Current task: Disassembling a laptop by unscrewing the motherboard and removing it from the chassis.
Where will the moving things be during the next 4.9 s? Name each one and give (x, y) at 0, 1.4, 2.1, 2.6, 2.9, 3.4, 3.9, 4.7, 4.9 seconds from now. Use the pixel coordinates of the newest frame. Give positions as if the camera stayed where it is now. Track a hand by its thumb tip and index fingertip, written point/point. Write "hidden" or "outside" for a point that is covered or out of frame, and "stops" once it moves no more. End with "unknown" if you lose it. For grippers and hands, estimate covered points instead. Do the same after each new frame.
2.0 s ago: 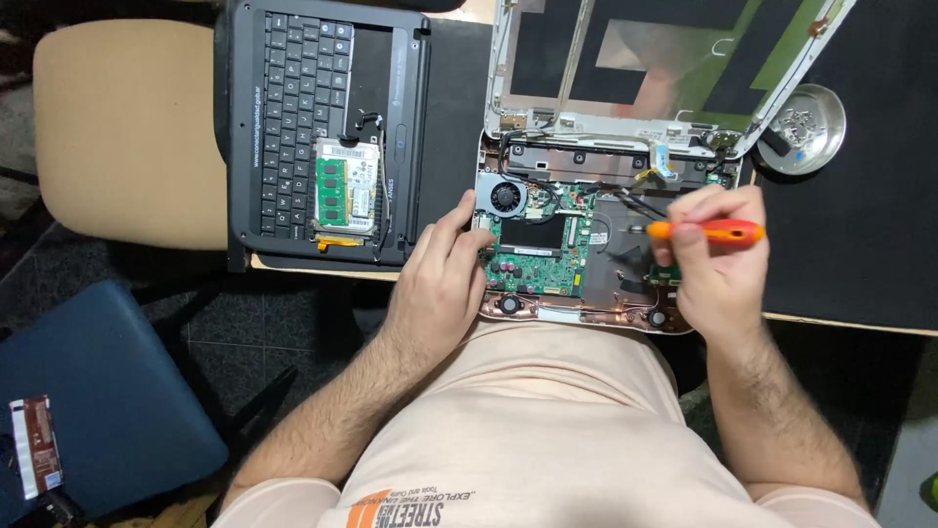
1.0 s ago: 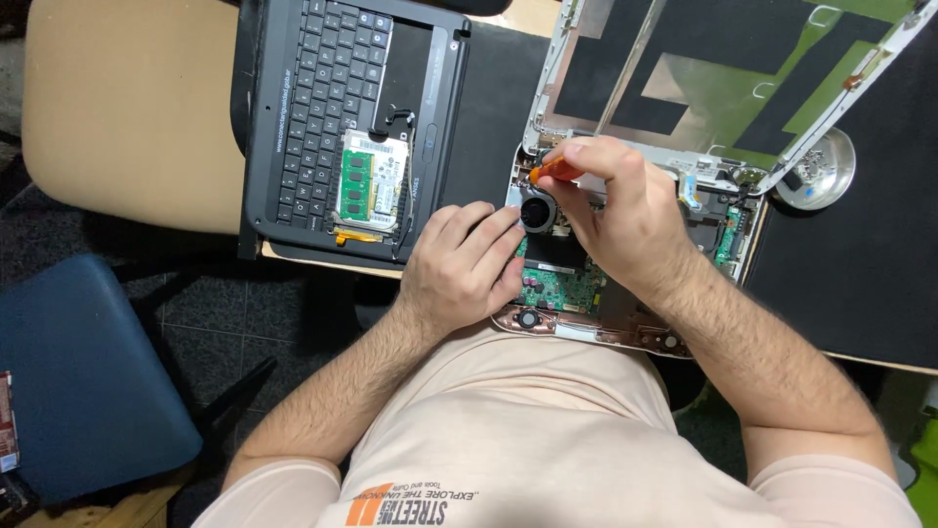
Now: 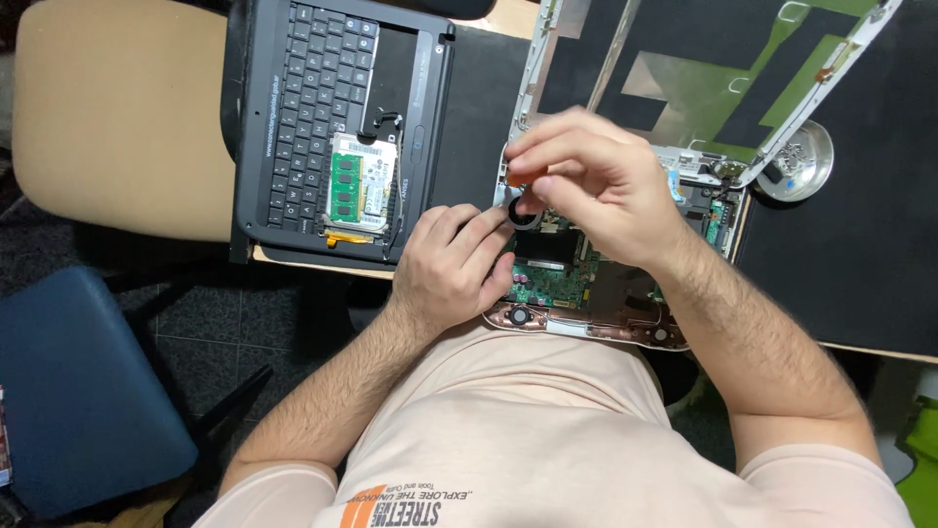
orange-handled screwdriver: (522, 176) (521, 166) (521, 160) (525, 159) (519, 169) (525, 160) (528, 158) (548, 205) (544, 208)
left hand: (514, 252)/(512, 229) (508, 249)/(509, 230) (509, 249)/(509, 232) (510, 248)/(508, 231) (510, 249)/(508, 232) (510, 249)/(506, 232) (508, 248)/(508, 229) (522, 280)/(508, 250) (523, 281)/(511, 244)
right hand: (533, 172)/(515, 165) (537, 156)/(511, 134) (532, 155)/(494, 147) (542, 144)/(497, 140) (524, 163)/(502, 162) (541, 147)/(495, 139) (531, 164)/(525, 141) (550, 209)/(527, 185) (547, 213)/(526, 190)

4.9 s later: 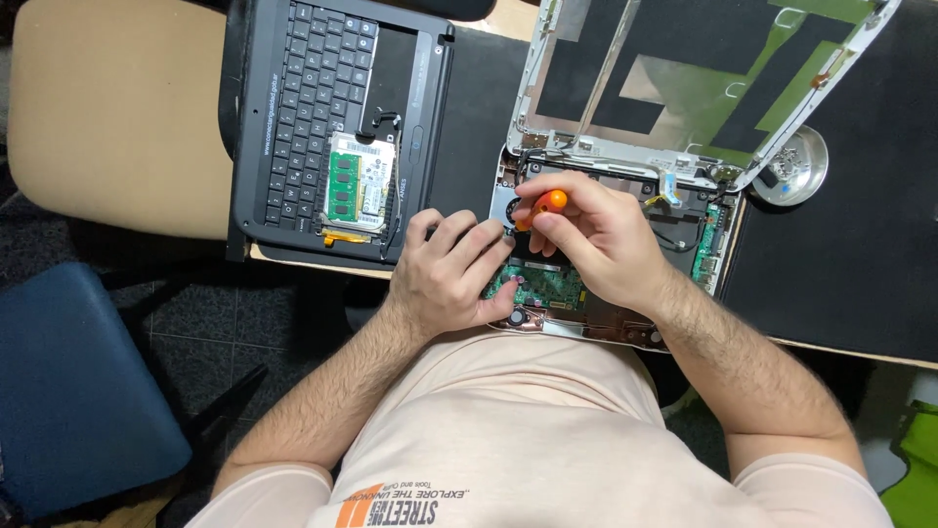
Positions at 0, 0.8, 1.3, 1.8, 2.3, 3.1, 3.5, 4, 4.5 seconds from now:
orange-handled screwdriver: (542, 208) (534, 240) (532, 236) (536, 240) (535, 239) (527, 229) stops
right hand: (544, 213)/(524, 191) (516, 245)/(513, 227) (515, 252)/(532, 221) (518, 259)/(527, 225) (518, 256)/(526, 228) (537, 227)/(517, 201) (538, 213)/(501, 217) (534, 224)/(502, 204) (519, 236)/(507, 212)

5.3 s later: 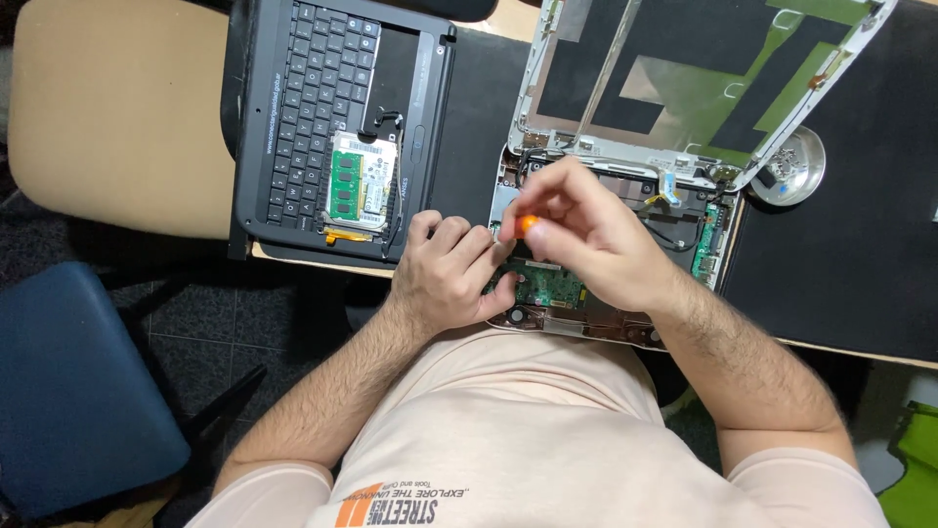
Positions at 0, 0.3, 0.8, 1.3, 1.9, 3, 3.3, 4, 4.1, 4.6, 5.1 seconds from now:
orange-handled screwdriver: (525, 226) (520, 223) (548, 171) (545, 174) (531, 169) (532, 180) (630, 218) (667, 302) stops
small grey cooling fan: (507, 202) (507, 202) (507, 202) (507, 202) (507, 202) (507, 202) (507, 202) (545, 210) (544, 209) (537, 211) (536, 215)
left hand: (516, 272)/(502, 252) (516, 269)/(504, 251) (517, 272)/(511, 243) (516, 271)/(510, 243) (517, 272)/(509, 243) (521, 271)/(507, 250) (523, 239)/(520, 189) (524, 229)/(506, 192) (524, 228)/(506, 189) (528, 235)/(502, 182) (531, 240)/(503, 186)
right hand: (527, 231)/(508, 201) (535, 214)/(498, 213) (540, 178)/(541, 157) (535, 178)/(541, 159) (540, 170)/(515, 135) (515, 191)/(518, 169) (625, 219)/(631, 196) (682, 292)/(683, 280) (682, 287)/(683, 276) stops

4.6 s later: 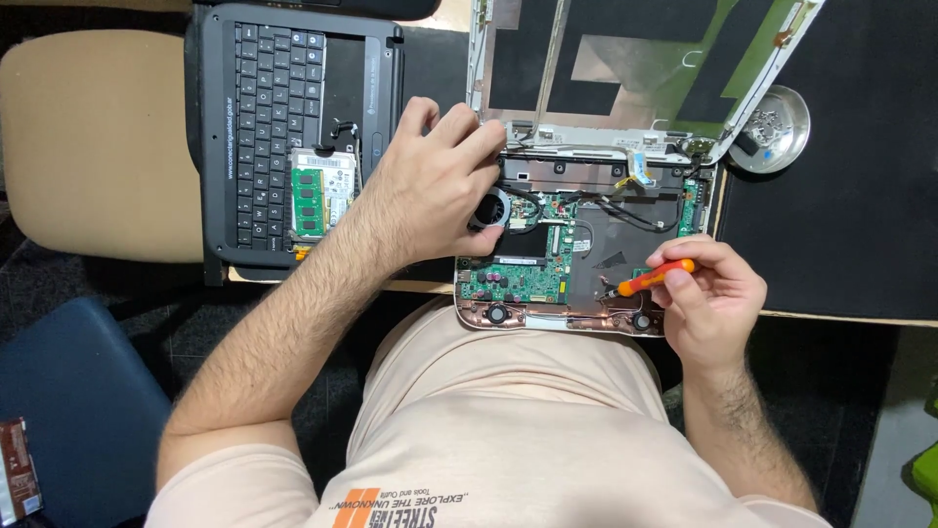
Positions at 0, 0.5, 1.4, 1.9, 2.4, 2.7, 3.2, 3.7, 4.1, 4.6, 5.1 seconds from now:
orange-handled screwdriver: (651, 277) (650, 278) (680, 266) (744, 277) (740, 276) (743, 277) (741, 276) stops
small grey cooling fan: (491, 208) (492, 213) (251, 214) stops
left hand: (501, 230)/(467, 179) (502, 235)/(465, 183) (272, 204)/(224, 223) (397, 229)/(385, 247) (453, 240)/(470, 233) (501, 243)/(509, 221) (512, 241)/(507, 224) (517, 221)/(500, 232) (517, 200)/(504, 205) (514, 205)/(512, 208) (523, 220)/(522, 217)
right hand: (670, 266)/(668, 253) (671, 267)/(668, 252) (706, 250)/(708, 240) (804, 256)/(769, 242) (756, 238)/(750, 232) (754, 241)/(751, 241) (755, 240)/(750, 239) (747, 240)/(746, 240) (747, 241)/(744, 240) (745, 240)/(746, 235) (744, 239)/(745, 233)

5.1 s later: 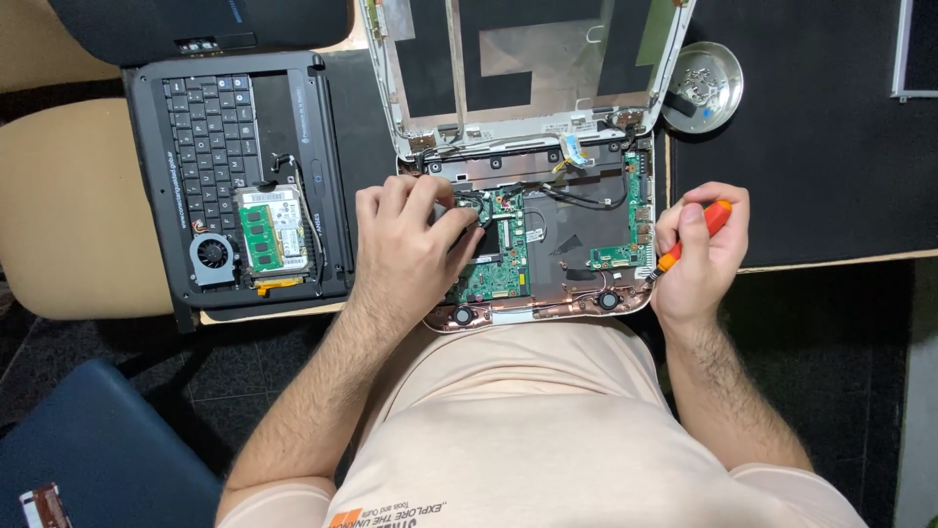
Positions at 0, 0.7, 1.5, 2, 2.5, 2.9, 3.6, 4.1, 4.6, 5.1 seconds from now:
orange-handled screwdriver: (690, 239) (689, 239) (721, 237) (718, 239) (741, 227) (738, 234) (694, 250) (717, 247) (672, 259) (657, 264)
left hand: (470, 222)/(466, 219) (474, 210)/(471, 213) (431, 254)/(449, 251) (389, 296)/(396, 200) (365, 306)/(402, 201) (363, 302)/(394, 199) (454, 287)/(422, 202) (489, 272)/(460, 218) (573, 281)/(582, 261) (581, 268)/(585, 252)
right hand: (691, 203)/(694, 196) (690, 202)/(692, 196) (761, 212)/(756, 200) (762, 203)/(731, 180) (788, 197)/(761, 195) (741, 199)/(747, 189) (720, 214)/(708, 204) (737, 221)/(744, 197) (651, 256)/(689, 218) (636, 266)/(669, 229)

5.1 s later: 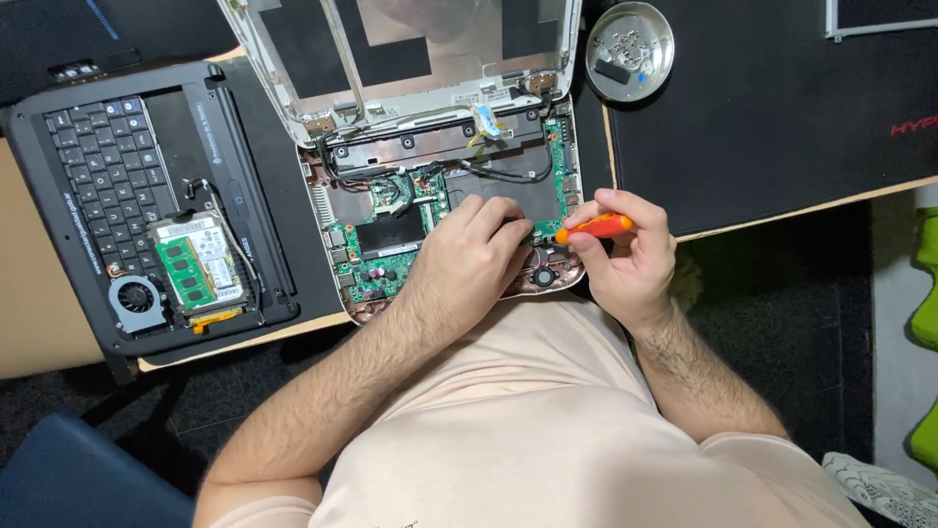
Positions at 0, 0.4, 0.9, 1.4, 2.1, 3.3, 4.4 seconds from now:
orange-handled screwdriver: (594, 229) (590, 237) (578, 257) (578, 261) (569, 244) (577, 226) (571, 247)
right hand: (572, 234)/(601, 191) (563, 237)/(594, 202) (551, 285)/(590, 236) (567, 282)/(579, 249) (580, 257)/(566, 207) (605, 228)/(578, 180) (584, 259)/(558, 210)

